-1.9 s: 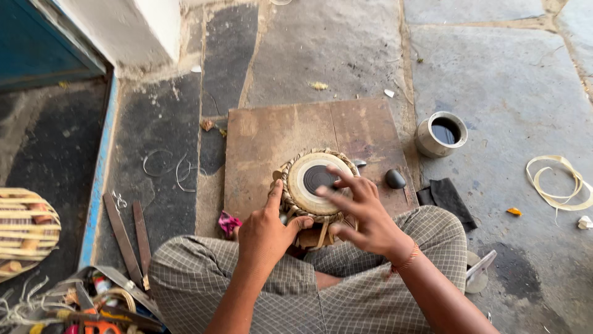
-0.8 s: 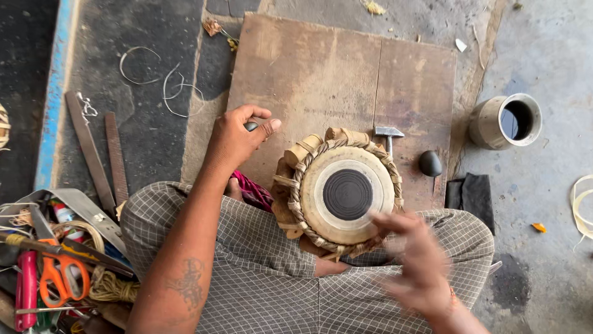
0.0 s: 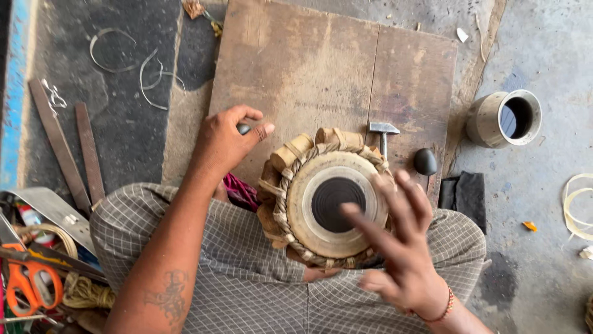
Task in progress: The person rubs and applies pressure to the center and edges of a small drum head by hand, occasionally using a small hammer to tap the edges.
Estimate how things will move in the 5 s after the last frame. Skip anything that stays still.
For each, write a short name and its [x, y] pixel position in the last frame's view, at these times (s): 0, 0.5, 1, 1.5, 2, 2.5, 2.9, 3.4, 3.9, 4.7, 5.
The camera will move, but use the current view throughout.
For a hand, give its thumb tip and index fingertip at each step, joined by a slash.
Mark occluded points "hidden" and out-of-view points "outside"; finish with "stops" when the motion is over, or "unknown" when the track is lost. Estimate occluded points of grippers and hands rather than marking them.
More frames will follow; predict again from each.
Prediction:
smooth dark polishing stone: [244, 129] [248, 132] [250, 134] [247, 133] [245, 132] [245, 132] [244, 131] [240, 130] [245, 144] hidden hidden
black cloth: [465, 197] [465, 197] [465, 197] [465, 197] [465, 197] [465, 197] [465, 197] [465, 197] [465, 197] [457, 191] [485, 196]
left hand: [273, 127]/[257, 118] [277, 132]/[262, 123] [277, 135]/[262, 125] [276, 131]/[261, 125] [276, 132]/[261, 125] [274, 130]/[260, 124] [274, 129]/[260, 124] [269, 128]/[257, 121] [256, 119]/[256, 111] [322, 177]/[341, 165] [325, 172]/[347, 156]
right hand: [359, 280]/[348, 209] [316, 280]/[321, 219] [398, 295]/[393, 212] [362, 264]/[350, 210] [313, 283]/[321, 225] [388, 285]/[394, 203] [332, 268]/[336, 209] [428, 277]/[417, 200] [340, 289]/[339, 236] [473, 200]/[477, 203] [478, 210]/[488, 206]

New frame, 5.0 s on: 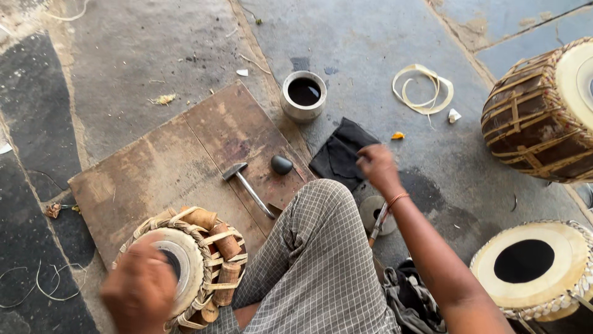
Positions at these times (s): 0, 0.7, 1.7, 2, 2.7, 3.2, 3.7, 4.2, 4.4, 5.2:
small tabla drum: [185, 269] [185, 269] [185, 269] [185, 269] [185, 269] [186, 264] [196, 270] stops
smooth dark polishing stone: hidden hidden [135, 261] [133, 263] [128, 268] [124, 271] stops
left hand: [147, 254]/[153, 231] [154, 253]/[160, 238] [152, 246]/[146, 245] [157, 247]/[146, 244] [137, 244]/[145, 219] [154, 241]/[155, 222] [173, 223]/[189, 209] [176, 225]/[191, 211] [177, 223]/[194, 212] [179, 224]/[195, 215]
right hand: [359, 161]/[362, 153] [358, 156]/[360, 145] [348, 156]/[352, 156] [378, 151]/[366, 158] [358, 179]/[356, 158] [378, 168]/[369, 158] [220, 290]/[205, 257] [207, 306]/[179, 272] [207, 305]/[177, 275] [208, 309]/[177, 278]

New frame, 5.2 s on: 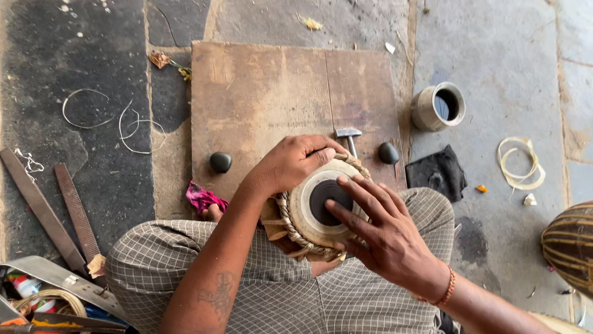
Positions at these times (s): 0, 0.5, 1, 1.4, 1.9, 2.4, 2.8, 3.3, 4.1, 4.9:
left hand: [334, 154]/[343, 153] [334, 152]/[342, 151] [327, 151]/[314, 126] [335, 157]/[340, 149] [331, 157]/[340, 148] [340, 163]/[348, 150] [334, 161]/[342, 153] [333, 161]/[342, 151] [309, 154]/[303, 138] [328, 157]/[336, 145]
right hand: [338, 244]/[328, 203] [340, 241]/[333, 198] [350, 237]/[345, 198] [341, 239]/[332, 201] [339, 242]/[333, 201] [346, 240]/[339, 201] [341, 241]/[332, 200] [339, 246]/[329, 204] [341, 238]/[336, 196] [337, 241]/[328, 198]

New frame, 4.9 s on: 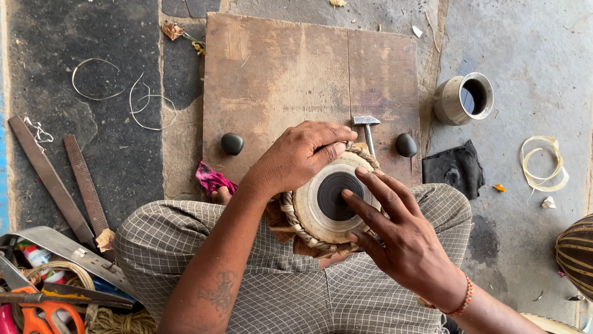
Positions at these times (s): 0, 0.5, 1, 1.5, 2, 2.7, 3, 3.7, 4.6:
left hand: [345, 149]/[353, 137] [317, 135]/[311, 121] [343, 146]/[352, 139] [343, 146]/[351, 139] [344, 147]/[353, 129] [342, 148]/[352, 133] [340, 149]/[351, 136] [347, 141]/[354, 124] [317, 137]/[317, 132]

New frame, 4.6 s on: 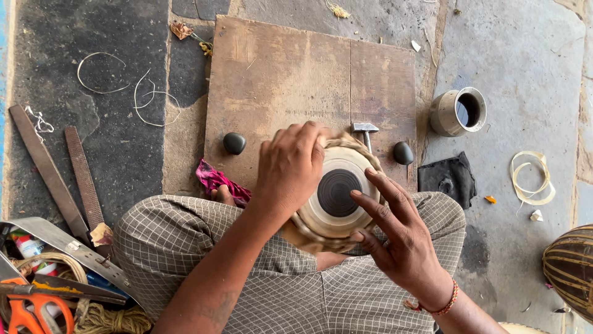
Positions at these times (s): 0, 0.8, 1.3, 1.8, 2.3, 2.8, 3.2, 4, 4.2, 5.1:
left hand: [321, 140]/[321, 136] [349, 159]/[354, 142] [341, 151]/[342, 118] [339, 157]/[351, 142] [332, 144]/[328, 138] [341, 156]/[350, 137] [342, 156]/[350, 140] [341, 158]/[347, 144] [342, 159]/[348, 145] [332, 153]/[327, 120]
right hand: [349, 234]/[352, 192] [339, 240]/[339, 192] [348, 239]/[349, 194] [338, 242]/[332, 196] [347, 235]/[351, 192] [343, 248]/[339, 203] [337, 237]/[335, 192] [338, 251]/[334, 200] [343, 240]/[341, 195] [343, 251]/[342, 200]

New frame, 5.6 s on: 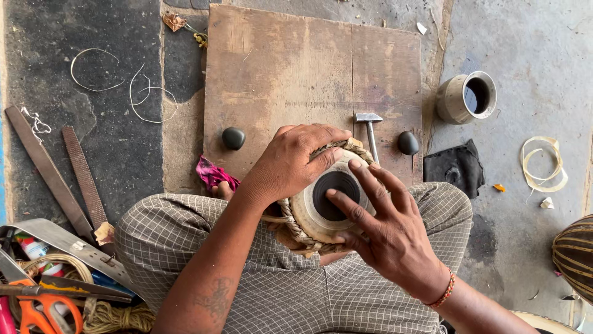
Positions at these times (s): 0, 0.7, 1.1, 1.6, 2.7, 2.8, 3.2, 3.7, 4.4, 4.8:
left hand: [340, 152]/[347, 135] [337, 150]/[347, 130] [339, 152]/[350, 133] [338, 148]/[336, 106] [341, 154]/[352, 124] [339, 154]/[349, 132] [340, 157]/[349, 135] [346, 148]/[347, 118] [327, 144]/[334, 132] [343, 145]/[346, 134]
right hand: [334, 239]/[330, 192] [341, 247]/[338, 197] [334, 230]/[333, 186] [346, 240]/[346, 189] [342, 253]/[338, 196] [338, 253]/[333, 197] [340, 252]/[339, 198] [344, 254]/[338, 201] [334, 238]/[334, 190] [338, 253]/[334, 196]

